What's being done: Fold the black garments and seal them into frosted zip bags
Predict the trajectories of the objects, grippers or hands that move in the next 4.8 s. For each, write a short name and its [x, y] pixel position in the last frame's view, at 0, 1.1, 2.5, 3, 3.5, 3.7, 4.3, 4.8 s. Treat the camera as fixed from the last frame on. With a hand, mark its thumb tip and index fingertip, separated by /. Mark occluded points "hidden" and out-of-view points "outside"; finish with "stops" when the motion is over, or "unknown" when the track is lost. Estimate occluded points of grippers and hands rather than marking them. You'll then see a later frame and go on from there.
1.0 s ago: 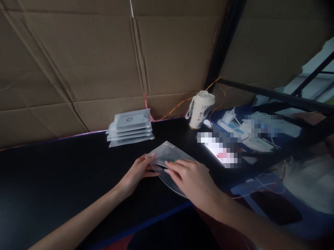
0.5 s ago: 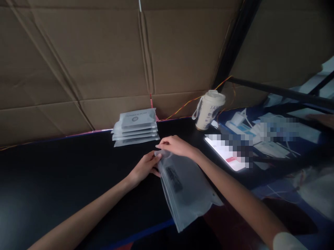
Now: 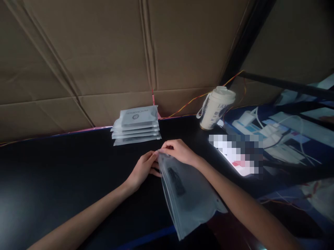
frosted zip bag with black garment: [188, 191] [190, 165] [186, 171] [192, 204] [168, 145] [169, 157] [177, 174] [173, 171]
left hand: [160, 151]/[161, 158] [177, 186]/[173, 200] [166, 172]/[165, 175] [175, 192]/[184, 187] [157, 156]/[161, 158] [163, 156]/[165, 160] [162, 172]/[175, 163] [179, 194]/[178, 181]
right hand: [159, 150]/[162, 154] [172, 134]/[174, 139] [169, 170]/[175, 150] [179, 180]/[172, 165] [229, 156]/[199, 148] [194, 156]/[188, 145] [211, 141]/[196, 147] [175, 172]/[176, 156]

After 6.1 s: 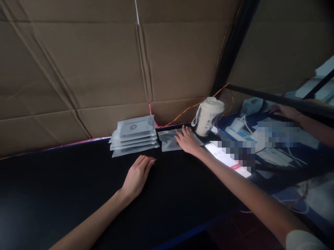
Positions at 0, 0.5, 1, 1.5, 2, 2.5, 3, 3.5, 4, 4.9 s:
frosted zip bag with logo: [136, 126] [136, 126] [136, 126] [174, 183] [179, 176] [179, 178] stops
stack of frosted zip bags: [134, 143] [134, 143] [134, 143] [134, 143] [135, 136] [135, 135] [132, 137] [108, 159] [65, 199] [74, 196]
left hand: [152, 161]/[156, 162] [139, 150]/[141, 147] [132, 140]/[134, 140] [164, 199]/[164, 194] [133, 153]/[137, 147] [136, 152]/[144, 148] [131, 151]/[137, 151] unknown
right hand: [176, 137]/[177, 130] [166, 133]/[172, 125] [171, 142]/[170, 137] [196, 193]/[182, 181] [199, 191]/[188, 177] [200, 191]/[188, 178] stops

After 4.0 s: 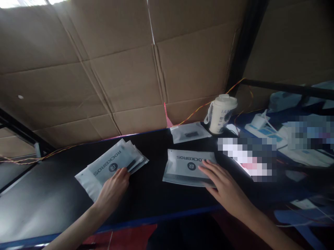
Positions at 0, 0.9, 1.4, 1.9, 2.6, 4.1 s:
frosted zip bag with logo: [190, 168] [190, 169] [190, 167] [191, 165] [193, 163] [205, 163]
stack of frosted zip bags: [111, 167] [114, 170] [114, 169] [113, 167] hidden [99, 177]
left hand: [125, 178]/[129, 182] [119, 161]/[115, 149] unknown
right hand: [208, 181]/[198, 167] [208, 181]/[198, 167] [207, 180]/[198, 167] [208, 180]/[199, 166] [209, 179]/[201, 165] [226, 188]/[220, 189]

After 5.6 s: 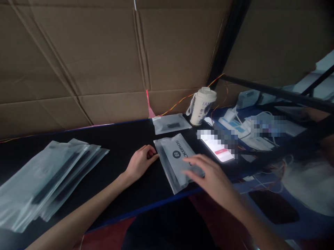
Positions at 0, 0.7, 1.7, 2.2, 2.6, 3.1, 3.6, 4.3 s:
frosted zip bag with logo: [176, 160] [170, 156] [180, 163] [182, 162] [182, 162] [189, 160] stops
black garment: hidden hidden [145, 156] [148, 156] [154, 157] [151, 156] [139, 161] [122, 157]
left hand: [158, 155]/[155, 156] [163, 155]/[159, 152] [147, 148]/[145, 140] [162, 160]/[158, 147] [168, 169]/[163, 151] [137, 143]/[145, 147] [142, 172]/[140, 162] [89, 148]/[86, 140]
right hand: [185, 171]/[183, 161] [184, 139]/[181, 143] [176, 149]/[180, 137] [173, 157]/[180, 141] [171, 160]/[169, 149] [174, 160]/[172, 148] [167, 163]/[164, 161] [156, 177]/[157, 157]

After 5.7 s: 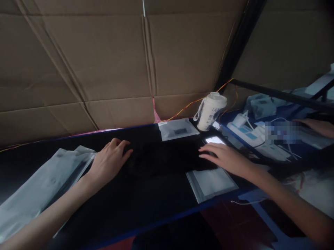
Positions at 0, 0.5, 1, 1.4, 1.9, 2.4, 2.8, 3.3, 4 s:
black garment: [164, 158] [168, 154] [178, 174] [172, 174] [172, 175] [170, 173] stops
left hand: [132, 151]/[130, 146] [139, 138]/[139, 140] [156, 179]/[161, 175] [161, 138]/[157, 140] [168, 144]/[167, 144] [157, 141]/[153, 137] [171, 156]/[170, 148] [164, 149]/[161, 142] [160, 140]/[156, 142]
right hand: [202, 156]/[198, 152] [200, 132]/[200, 133] [226, 204]/[219, 201] [194, 161]/[193, 153] [185, 158]/[186, 146] [188, 159]/[188, 146] [182, 153]/[187, 140] [181, 154]/[186, 140] [183, 157]/[186, 142]

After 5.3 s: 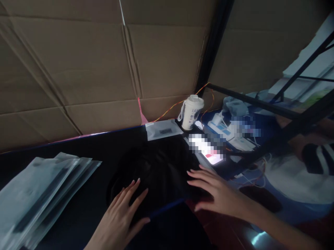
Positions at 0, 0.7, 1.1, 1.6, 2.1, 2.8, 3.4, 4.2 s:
black garment: [154, 177] [157, 156] [151, 159] [147, 158] [148, 156] [150, 152] [160, 149] [164, 152]
left hand: [147, 220]/[149, 190] [125, 155]/[125, 153] [122, 165]/[120, 160] unknown
right hand: [195, 203]/[186, 181] [196, 139]/[195, 142] [177, 138]/[179, 139] [178, 137]/[182, 140] [177, 134]/[181, 140] [176, 136]/[180, 137] [177, 136]/[180, 136] [176, 139]/[174, 136]

